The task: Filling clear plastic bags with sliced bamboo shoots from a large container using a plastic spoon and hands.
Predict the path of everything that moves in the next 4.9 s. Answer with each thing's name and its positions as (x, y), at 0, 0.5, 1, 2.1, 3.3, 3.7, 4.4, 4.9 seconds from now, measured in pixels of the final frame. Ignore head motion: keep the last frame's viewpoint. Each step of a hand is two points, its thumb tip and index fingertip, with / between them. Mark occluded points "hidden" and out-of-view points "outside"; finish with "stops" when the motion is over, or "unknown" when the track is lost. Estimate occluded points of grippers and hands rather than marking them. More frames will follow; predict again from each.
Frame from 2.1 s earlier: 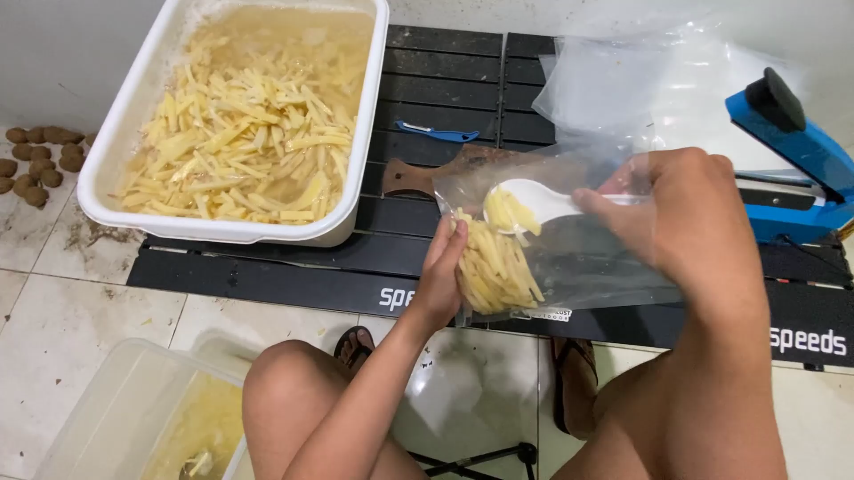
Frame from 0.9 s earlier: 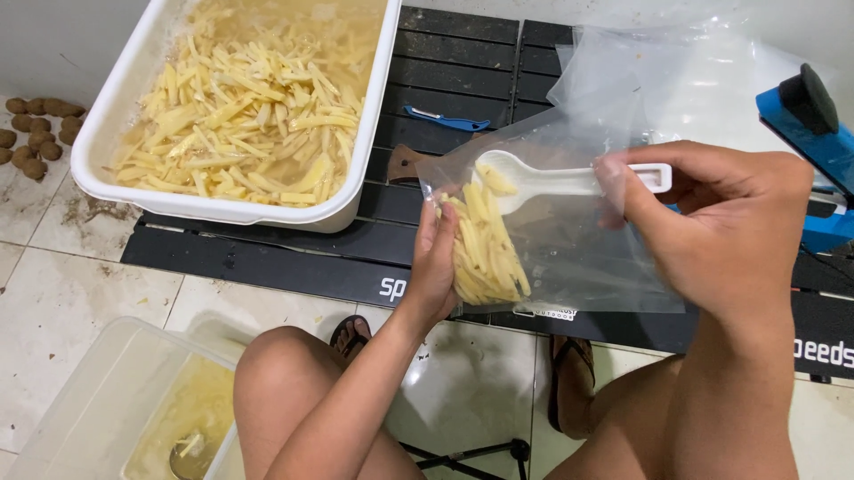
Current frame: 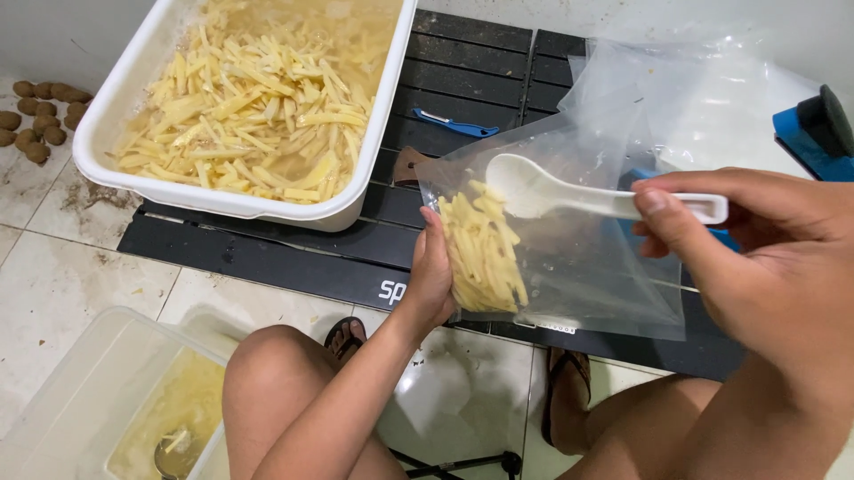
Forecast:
white plastic spoon: (580, 199) (553, 200) (551, 203) (610, 220) (613, 239) (614, 238) (611, 236) (596, 212)
clear plastic bag with yellow strips: (551, 232) (550, 233) (548, 235) (561, 226) (561, 230) (566, 231) (569, 236) (565, 244)
left hand: (427, 210)/(481, 208) (435, 216)/(481, 221) (439, 216)/(478, 214) (476, 250)/(475, 222) (480, 253)/(481, 223) (478, 250)/(482, 228) (479, 252)/(485, 228) (450, 222)/(494, 221)
right hand: (645, 197)/(655, 177) (614, 187)/(629, 178) (611, 193)/(619, 179) (698, 209)/(685, 193) (711, 225)/(692, 221) (707, 221)/(691, 219) (706, 224)/(687, 214) (684, 208)/(666, 192)

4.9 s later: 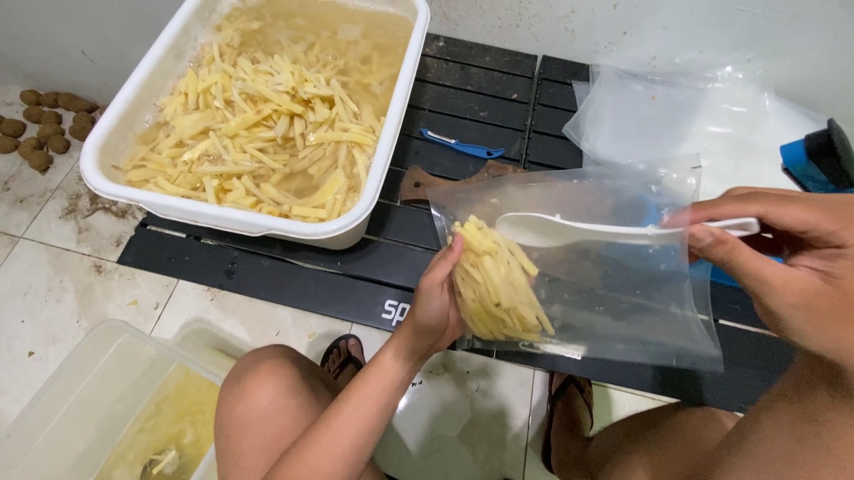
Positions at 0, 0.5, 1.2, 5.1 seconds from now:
white plastic spoon: (607, 233) (625, 247) (613, 253) (571, 197)
clear plastic bag with yellow strips: (574, 264) (570, 267) (570, 272) (521, 211)
left hand: (459, 239)/(503, 239) (450, 232)/(496, 237) (449, 235)/(498, 235) (455, 239)/(472, 221)
right hand: (696, 233)/(677, 217) (732, 240)/(714, 230) (700, 255)/(680, 243) unknown

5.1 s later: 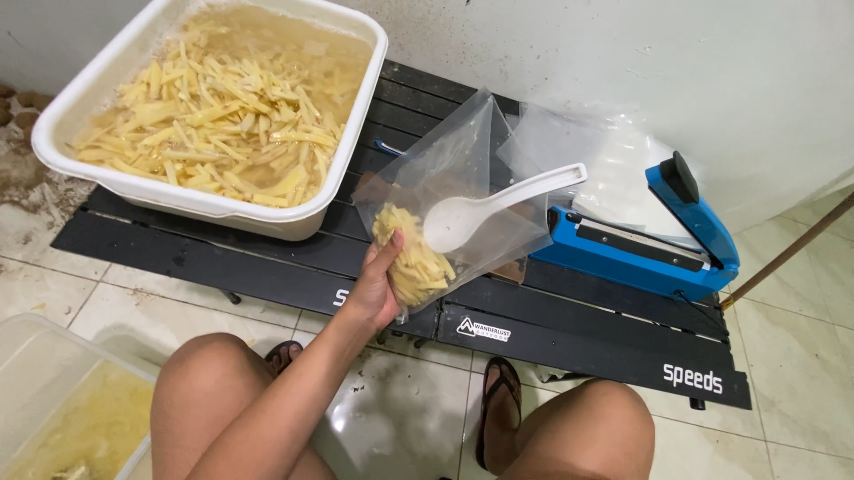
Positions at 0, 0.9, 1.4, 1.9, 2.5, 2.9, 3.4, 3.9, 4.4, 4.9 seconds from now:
white plastic spoon: (494, 204) (496, 204) (496, 206) (504, 214) (574, 237) (471, 174) (263, 46) (242, 66) (266, 104) (243, 60)
clear plastic bag with yellow strips: (454, 213) (457, 210) (458, 212) (467, 217) (471, 230) (455, 228) (468, 264) (456, 258) (452, 256) (452, 242)
left hand: (398, 233)/(412, 222) (401, 233)/(414, 225) (401, 234)/(414, 225) (403, 244)/(412, 228) (406, 250)/(416, 231) (381, 239)/(400, 230) (376, 259)/(412, 241) (372, 262)/(408, 244) (372, 258)/(408, 240) (357, 257)/(413, 243)

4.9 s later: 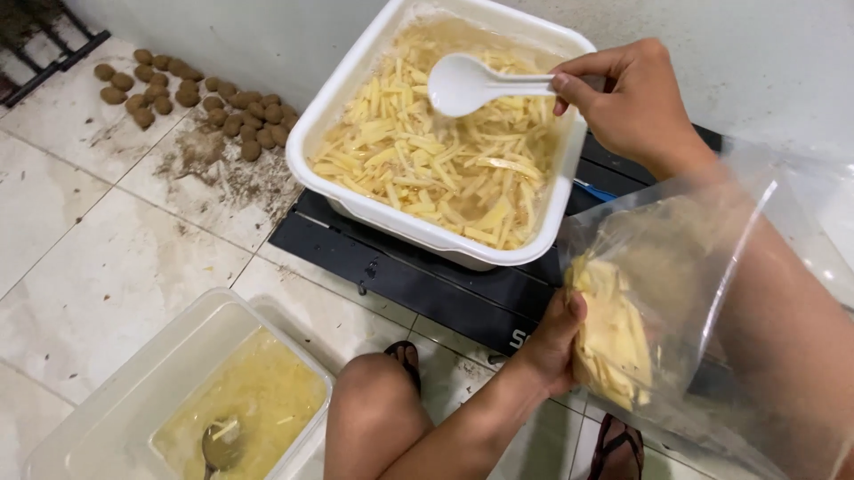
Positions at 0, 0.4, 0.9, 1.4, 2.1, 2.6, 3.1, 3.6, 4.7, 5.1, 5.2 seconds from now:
white plastic spoon: (494, 84) (490, 115) (517, 120) (559, 94) (513, 166) (513, 155) (494, 156) (486, 123) (455, 113) (534, 92) (532, 97)
clear plastic bag with yellow strips: (694, 307) (677, 332) (696, 360) (692, 322) (700, 320) (691, 310) (691, 314) (683, 314) (675, 305) stops
left hand: (578, 303)/(619, 288) (580, 314)/(627, 292) (581, 311)/(620, 303) (572, 292)/(612, 270) stops
right hand: (559, 81)/(550, 80) (544, 108)/(540, 99) (590, 127)/(571, 113) (586, 71)/(604, 64) (528, 152)/(540, 143) (539, 141)/(552, 136) (514, 147)/(529, 146) (504, 114)/(520, 108) (479, 103)/(487, 111) (558, 76)/(572, 62) (552, 80)/(563, 70)

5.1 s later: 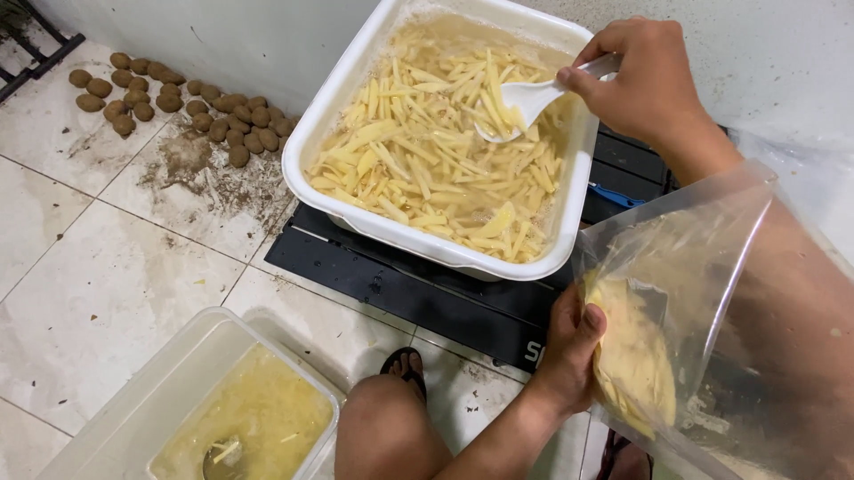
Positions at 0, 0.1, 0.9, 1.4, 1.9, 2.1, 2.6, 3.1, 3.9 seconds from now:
white plastic spoon: (540, 93) (539, 98) (498, 128) (537, 127) (509, 128) (511, 120) (508, 132) (494, 154) (560, 187)
right hand: (567, 76)/(582, 61) (560, 80)/(573, 70) (512, 119)/(523, 116) (555, 115)/(562, 106) (528, 109)/(544, 103) (532, 102)/(546, 97) (526, 113)/(543, 103) (511, 141)/(525, 131) (578, 172)/(585, 163)

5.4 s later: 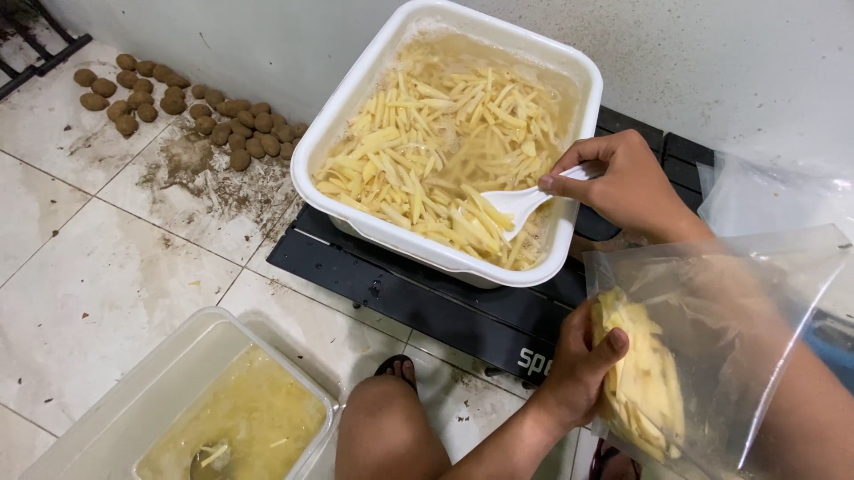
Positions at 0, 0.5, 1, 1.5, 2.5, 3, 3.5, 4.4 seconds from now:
white plastic spoon: (530, 197) (560, 179) (539, 203) (556, 178) (573, 195) (785, 232) outside outside
clear plastic bag with yellow strips: (707, 353) (724, 352) (729, 356) (718, 356) (728, 409) (701, 370) (677, 318) (678, 311)
spoonful of sliced bamboo shoots: (486, 217) (509, 200) (490, 235) (510, 189) (528, 211) (731, 241) outside (770, 342)
left hand: (622, 336)/(636, 304) (630, 334)/(639, 300) (627, 337)/(640, 304) (622, 342)/(637, 301) (652, 371)/(648, 331) (624, 339)/(602, 306) (584, 312)/(568, 286) (609, 305)/(578, 271)
right hand: (550, 188)/(554, 184) (583, 170)/(586, 167) (557, 193)/(570, 183) (582, 169)/(578, 166) (598, 188)/(596, 185) unknown

